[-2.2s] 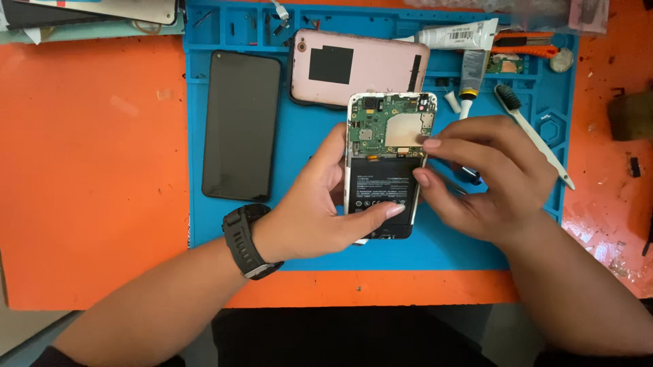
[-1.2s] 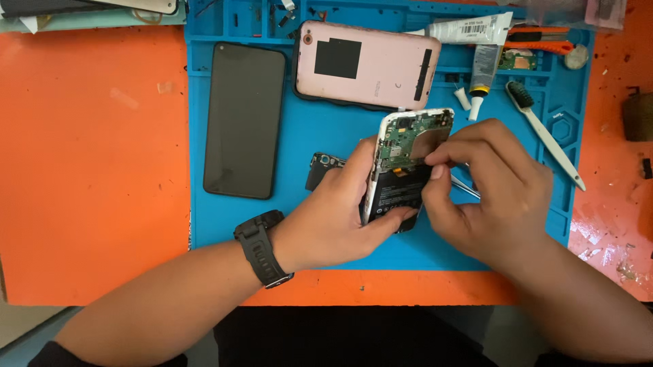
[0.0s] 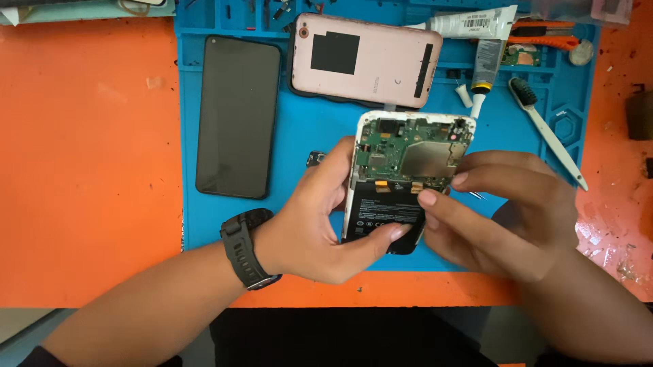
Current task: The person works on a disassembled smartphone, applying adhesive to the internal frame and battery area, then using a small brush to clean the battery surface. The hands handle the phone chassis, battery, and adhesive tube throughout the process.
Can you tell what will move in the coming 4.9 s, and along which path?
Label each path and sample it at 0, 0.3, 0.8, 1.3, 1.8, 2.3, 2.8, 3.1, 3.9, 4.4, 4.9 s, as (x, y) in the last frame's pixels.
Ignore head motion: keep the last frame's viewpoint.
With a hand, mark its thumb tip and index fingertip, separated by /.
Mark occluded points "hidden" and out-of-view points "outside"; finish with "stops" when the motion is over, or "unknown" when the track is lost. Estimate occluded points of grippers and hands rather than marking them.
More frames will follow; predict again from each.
opened white smartphone with exposed battery and circuit board: (401, 183) (403, 190) (409, 196) (409, 190) (409, 149) (395, 118) (404, 124) (411, 135) (436, 121) (437, 173) (436, 174)
left hand: (401, 235)/(404, 148) (399, 240)/(405, 155) (404, 236)/(409, 158) (406, 234)/(414, 159) (396, 190)/(364, 122) (343, 139)/(320, 93) (356, 148)/(321, 104) (372, 176)/(331, 120) (380, 196)/(343, 138) (418, 227)/(402, 174) (418, 229)/(404, 171)
right hand: (434, 221)/(428, 199) (433, 221)/(434, 203) (423, 231)/(412, 222) (444, 208)/(454, 172) (462, 141)/(482, 82) (462, 160)/(455, 122) (443, 175)/(452, 123) (435, 176)/(453, 125) (467, 163)/(492, 108) (443, 195)/(446, 180) (453, 186)/(451, 180)

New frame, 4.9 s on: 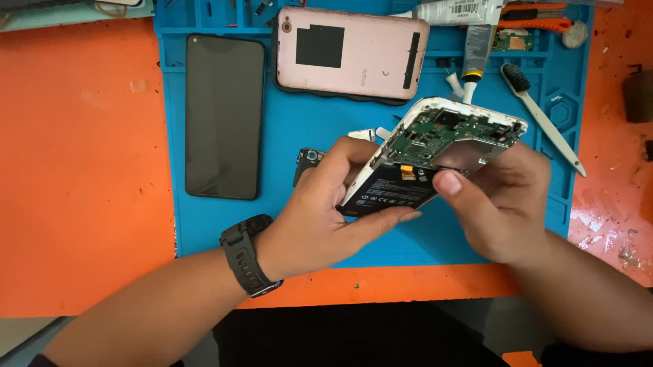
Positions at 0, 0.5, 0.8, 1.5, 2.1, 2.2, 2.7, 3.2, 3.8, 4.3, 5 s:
opened white smartphone with exposed battery and circuit board: (426, 165) (425, 169) (426, 167) (424, 161) (426, 166) (426, 164) (425, 163) (426, 169) (397, 187) stops
left hand: (409, 223)/(393, 164) (408, 218)/(395, 168) (408, 219)/(395, 168) (409, 215)/(393, 161) (412, 228)/(394, 169) (411, 231)/(395, 166) (410, 231)/(395, 169) (409, 231)/(397, 173) (410, 228)/(399, 146) (412, 226)/(403, 151) (407, 220)/(392, 138)
right hand: (445, 177)/(443, 171) (442, 177)/(441, 160) (445, 174)/(441, 169) (443, 170)/(439, 167) (439, 182)/(440, 166) (435, 181)/(438, 165) (475, 173)/(456, 156) (487, 156)/(462, 174) (426, 173)/(418, 185) (427, 202)/(406, 164) (405, 212)/(447, 112)

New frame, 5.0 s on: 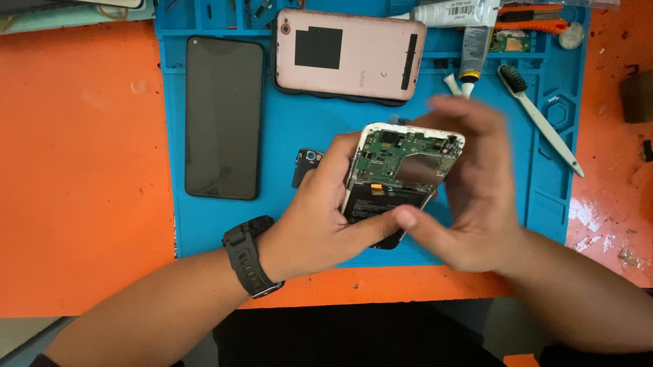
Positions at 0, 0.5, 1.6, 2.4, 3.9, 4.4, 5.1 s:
opened white smartphone with exposed battery and circuit board: (398, 185) (404, 191) (408, 190) (412, 190) stops
left hand: (405, 219)/(390, 138) (404, 226)/(391, 151) (407, 228)/(395, 160) (407, 226)/(398, 160) (408, 222)/(400, 157) (411, 226)/(400, 159) (407, 223)/(397, 162)
right hand: (403, 211)/(444, 112) (386, 212)/(416, 148) (389, 209)/(414, 153) (392, 202)/(416, 151) (397, 192)/(417, 149) stops

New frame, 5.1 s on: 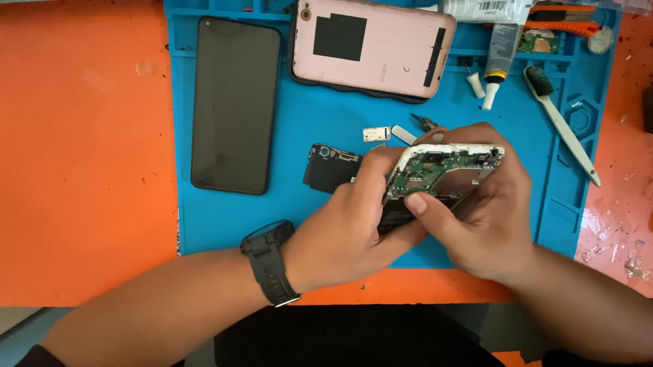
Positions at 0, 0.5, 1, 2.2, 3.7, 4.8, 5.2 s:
opened white smartphone with exposed battery and circuit board: (435, 190) (440, 193) (433, 189) (430, 188) (422, 179) (397, 156) (328, 103)
left hand: (428, 228)/(418, 162) (429, 236)/(418, 169) (432, 227)/(419, 155) (430, 225)/(415, 151) (428, 213)/(409, 141) (391, 156)/(399, 102) (311, 93)/(318, 41)
right hand: (417, 200)/(440, 155) (418, 206)/(442, 162) (418, 203)/(439, 150) (423, 196)/(436, 157) (409, 201)/(426, 137) (495, 161)/(481, 104) (485, 165)/(485, 155)

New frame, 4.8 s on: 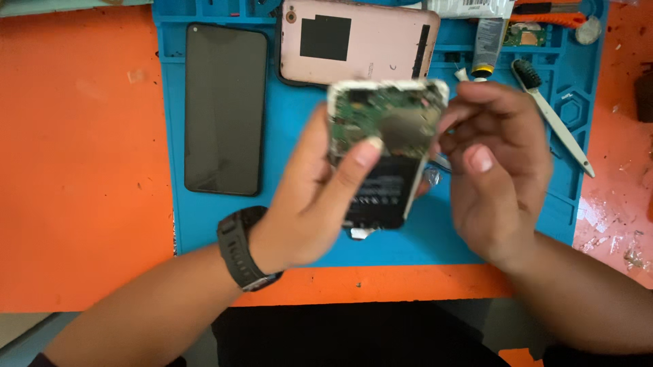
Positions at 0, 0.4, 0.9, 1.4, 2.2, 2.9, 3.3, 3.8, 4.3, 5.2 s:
opened white smartphone with exposed battery and circuit board: (380, 153) (309, 103) (368, 147) (338, 126) (377, 156) (378, 161) (376, 152) (371, 148) (417, 149) (419, 126)
white B-7000 glue tube: (471, 6) (471, 6) (471, 6) (471, 6) (477, 26) (456, 129) (467, 123) (600, 94) (551, 89) (525, 133)
small white glue tube cap: hidden hidden hidden hidden outside (376, 133) (388, 135) (361, 123) (388, 148) (389, 187)
left hand: (371, 153)/(381, 100) (289, 94)/(297, 43) (354, 146)/(365, 88) (329, 112)/(344, 71) (393, 179)/(378, 94) (368, 144)/(384, 160) (382, 152)/(387, 156) (350, 125)/(348, 161) (370, 153)/(376, 182) (390, 198)/(402, 191)
right hand: (477, 155)/(464, 100) (468, 159)/(469, 150) (405, 173)/(417, 138) (463, 81)/(492, 52) (478, 50)/(495, 24) (489, 142)/(486, 122) (474, 148)/(472, 88) (652, 93)/(622, 51) (490, 94)/(527, 96) (587, 150)/(538, 105)

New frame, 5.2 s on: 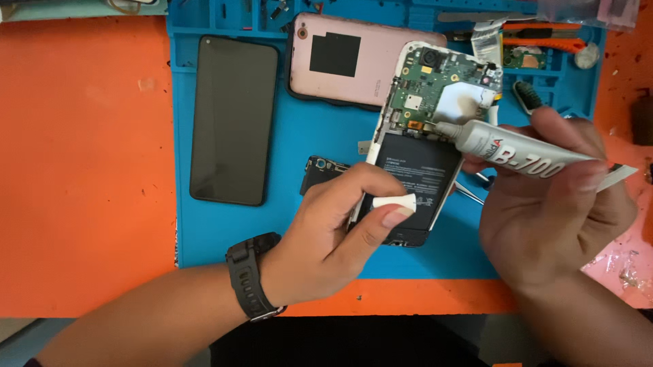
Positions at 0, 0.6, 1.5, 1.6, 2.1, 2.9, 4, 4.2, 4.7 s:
opened white smartphone with exposed battery and circuit board: (424, 145) (428, 147) (428, 148) (428, 148) (427, 148) (406, 133) (403, 139) (404, 139) (405, 146)
white B-7000 glue tube: (525, 155) (522, 163) (521, 167) (521, 169) (522, 169) (512, 161) (416, 195) (414, 189) (397, 198)
small white glue tube cap: (395, 203) (397, 210) (399, 211) (399, 211) (398, 211) (389, 186) (392, 187) (392, 187) (503, 122)
left hand: (395, 214)/(406, 207) (398, 223)/(409, 214) (397, 224)/(408, 217) (398, 225)/(409, 216) (398, 226)/(407, 217) (386, 199)/(401, 186) (391, 186)/(414, 208) (410, 212)/(420, 188) (399, 203)/(402, 209)
right hand: (586, 174)/(538, 127) (588, 184)/(541, 135) (584, 189)/(540, 143) (581, 192)/(537, 146) (584, 192)/(538, 151) (529, 201)/(547, 180) (396, 226)/(415, 181) (401, 210)/(418, 175) (500, 133)/(519, 132)

